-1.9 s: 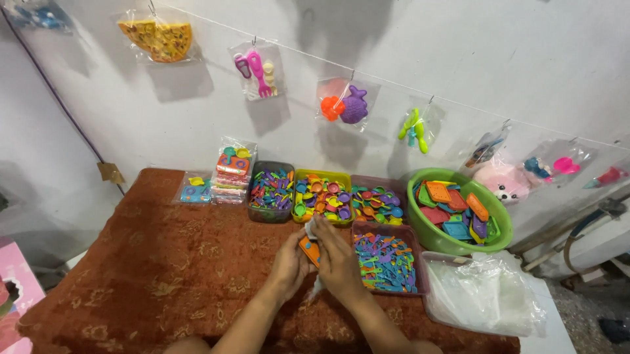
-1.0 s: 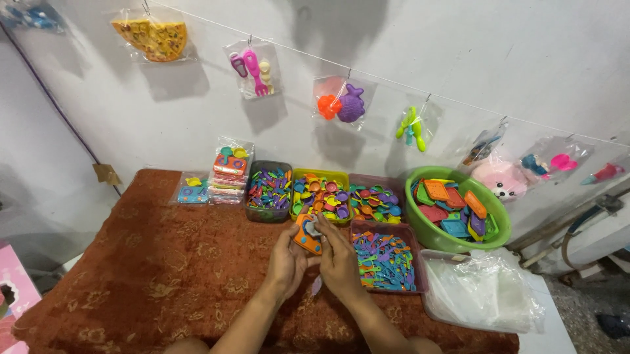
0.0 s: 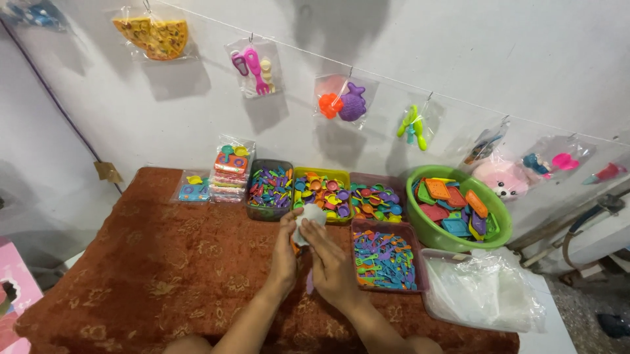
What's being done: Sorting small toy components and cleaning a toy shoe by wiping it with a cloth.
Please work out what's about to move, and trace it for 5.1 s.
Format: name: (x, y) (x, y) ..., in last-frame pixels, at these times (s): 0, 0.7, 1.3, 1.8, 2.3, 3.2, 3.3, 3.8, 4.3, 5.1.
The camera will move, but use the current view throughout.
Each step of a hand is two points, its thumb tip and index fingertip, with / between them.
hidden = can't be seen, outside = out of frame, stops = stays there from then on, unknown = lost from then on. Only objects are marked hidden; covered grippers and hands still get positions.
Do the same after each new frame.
orange toy stove with blue burners: (296, 243) (305, 233) (287, 226) (302, 246) (297, 231) (291, 225) (288, 222) (300, 229) (292, 220) (296, 222)
purple and grey cleaning cloth: (309, 224) (310, 247) (302, 241) (311, 229) (311, 236) (299, 232) (297, 234) (308, 229) (299, 235) (304, 231)
left hand: (293, 226)/(305, 210) (300, 224)/(302, 206) (263, 213)/(281, 204) (286, 226)/(304, 222) (292, 220)/(301, 214) (286, 220)/(283, 209) (283, 218)/(279, 208) (294, 226)/(299, 215) (286, 220)/(289, 210) (290, 223)/(291, 212)
right hand: (313, 250)/(301, 225) (321, 239)/(316, 214) (313, 257)/(303, 230) (312, 247)/(303, 221) (319, 242)/(314, 214) (312, 251)/(304, 223) (306, 259)/(297, 231) (317, 245)/(313, 217) (314, 253)/(306, 223) (313, 248)/(305, 222)

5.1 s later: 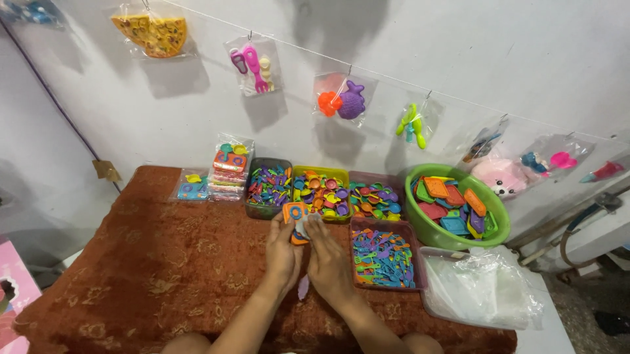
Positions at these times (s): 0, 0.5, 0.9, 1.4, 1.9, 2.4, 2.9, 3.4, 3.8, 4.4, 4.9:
orange toy stove with blue burners: (296, 221) (299, 223) (293, 221) (296, 222) (302, 226) (317, 239) (308, 248) (305, 251) (303, 253) (314, 233) (301, 237)
purple and grey cleaning cloth: (304, 230) (308, 231) (319, 247) (323, 263) (335, 240) (327, 237) (308, 224) (305, 224) (306, 224) (327, 245) (322, 254)
left hand: (290, 222)/(292, 211) (293, 223)/(298, 213) (285, 216)/(284, 207) (281, 216)/(277, 201) (293, 215)/(297, 200) (315, 230)/(318, 214) (297, 231)/(316, 234) (298, 220)/(309, 218) (295, 221)/(309, 226) (327, 234)/(316, 216) (315, 223)/(290, 220)
right hand: (314, 247)/(306, 221) (315, 254)/(303, 225) (331, 234)/(323, 225) (329, 236)/(321, 232) (352, 223)/(346, 218) (339, 229)/(332, 221) (317, 246)/(309, 230) (312, 249)/(300, 226) (314, 244)/(298, 231) (342, 230)/(336, 220) (322, 235)/(325, 228)

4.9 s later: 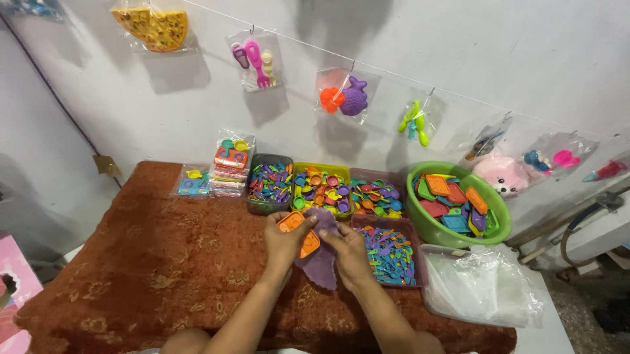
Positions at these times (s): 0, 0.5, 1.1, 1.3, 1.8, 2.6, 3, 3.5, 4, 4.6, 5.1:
orange toy stove with blue burners: (299, 234) (318, 223) (309, 224) (314, 229) (317, 220) (313, 236) (310, 236) (309, 234) (308, 229) (313, 235) (308, 228)
left hand: (314, 220)/(289, 217) (305, 215)/(310, 202) (298, 208)/(304, 216) (307, 214)/(311, 222) (316, 220)/(320, 226) (311, 216)/(316, 227) (308, 216)/(314, 226) (306, 213)/(312, 225) (300, 212)/(305, 223) (311, 217)/(314, 225) (301, 212)/(306, 221)
right hand: (320, 232)/(323, 225) (319, 230)/(325, 224) (332, 223)/(337, 224) (323, 229)/(328, 226) (321, 233)/(323, 229) (325, 227)/(320, 221) (320, 234)/(313, 229) (321, 237)/(315, 232) (323, 236)/(315, 231) (323, 231)/(318, 226) (321, 236)/(318, 234)

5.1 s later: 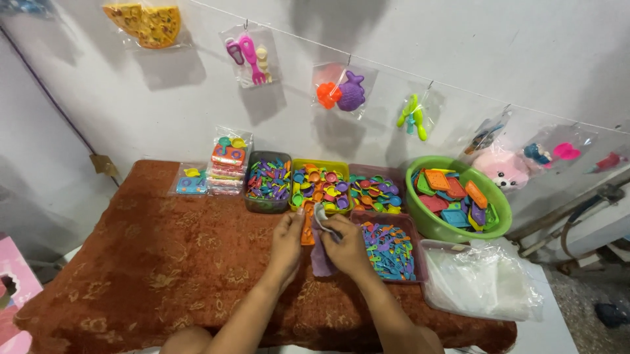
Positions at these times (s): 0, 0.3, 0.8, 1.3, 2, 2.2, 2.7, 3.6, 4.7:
purple and grey cleaning cloth: (321, 242) (318, 240) (317, 244) (314, 254) (311, 240) (314, 243) (308, 244) (312, 244) (316, 227)
left hand: (299, 209)/(305, 219) (297, 209)/(303, 218) (293, 208)/(300, 215) (294, 205)/(299, 207) (296, 213)/(302, 202) (295, 210)/(299, 199) (290, 211)/(295, 199) (286, 210)/(291, 196) (301, 219)/(308, 208)
right hand: (320, 234)/(317, 232) (320, 236)/(314, 233) (318, 236)/(313, 234) (316, 236)/(311, 234) (314, 243)/(307, 239) (317, 239)/(309, 236) (313, 243)/(305, 240) (316, 241)/(308, 240) (319, 237)/(314, 237)

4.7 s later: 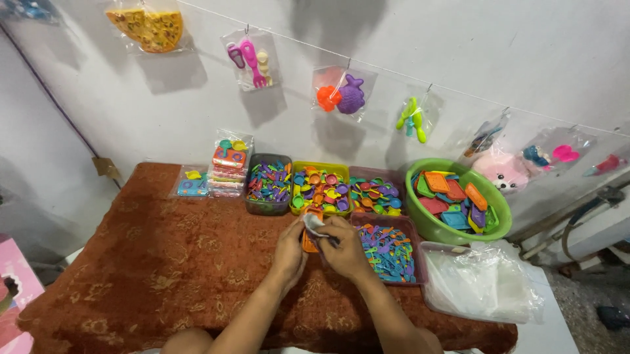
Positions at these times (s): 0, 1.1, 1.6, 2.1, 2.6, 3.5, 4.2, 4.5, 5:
orange toy stove with blue burners: (311, 231) (317, 239) (316, 238) (317, 236) (314, 233) (309, 236) (303, 221) stops
purple and grey cleaning cloth: (316, 228) (329, 241) (329, 239) (327, 236) (325, 235) (319, 250) (313, 258) (314, 242) (312, 242)
left hand: (301, 220)/(308, 209) (310, 225)/(316, 211) (310, 225)/(315, 212) (313, 222)/(315, 211) (312, 222)/(315, 207) (309, 213)/(319, 212) (300, 203)/(308, 212) (298, 202)/(312, 210) (299, 208)/(314, 226)
right hand: (320, 238)/(314, 238) (327, 227)/(322, 224) (328, 228)/(323, 225) (328, 227)/(322, 223) (326, 229)/(322, 225) (320, 237)/(318, 235) (308, 244)/(311, 238) (316, 242)/(312, 235) (315, 234)/(310, 228)

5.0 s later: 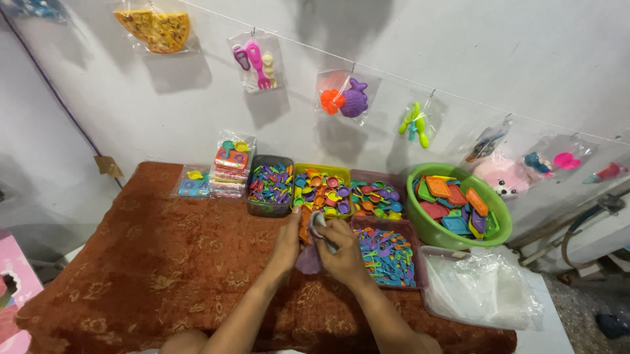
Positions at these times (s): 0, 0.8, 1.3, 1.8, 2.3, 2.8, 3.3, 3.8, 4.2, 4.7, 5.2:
orange toy stove with blue burners: (306, 226) (307, 221) (306, 227) (309, 229) (307, 235) (310, 237) (308, 235) (308, 236) (307, 234) (305, 240) (311, 238)
purple and grey cleaning cloth: (313, 246) (318, 259) (315, 253) (316, 252) (316, 249) (318, 252) (319, 244) (319, 254) (319, 247) (313, 249) (322, 255)
left hand: (301, 211)/(315, 229) (302, 211)/(312, 229) (302, 204)/(309, 213) (303, 210)/(303, 217) (303, 213)/(310, 215) (316, 215)/(317, 212) (302, 219)/(311, 216) (306, 225)/(319, 211) (301, 229)/(317, 208) (304, 230)/(317, 213) (304, 232)/(317, 213)

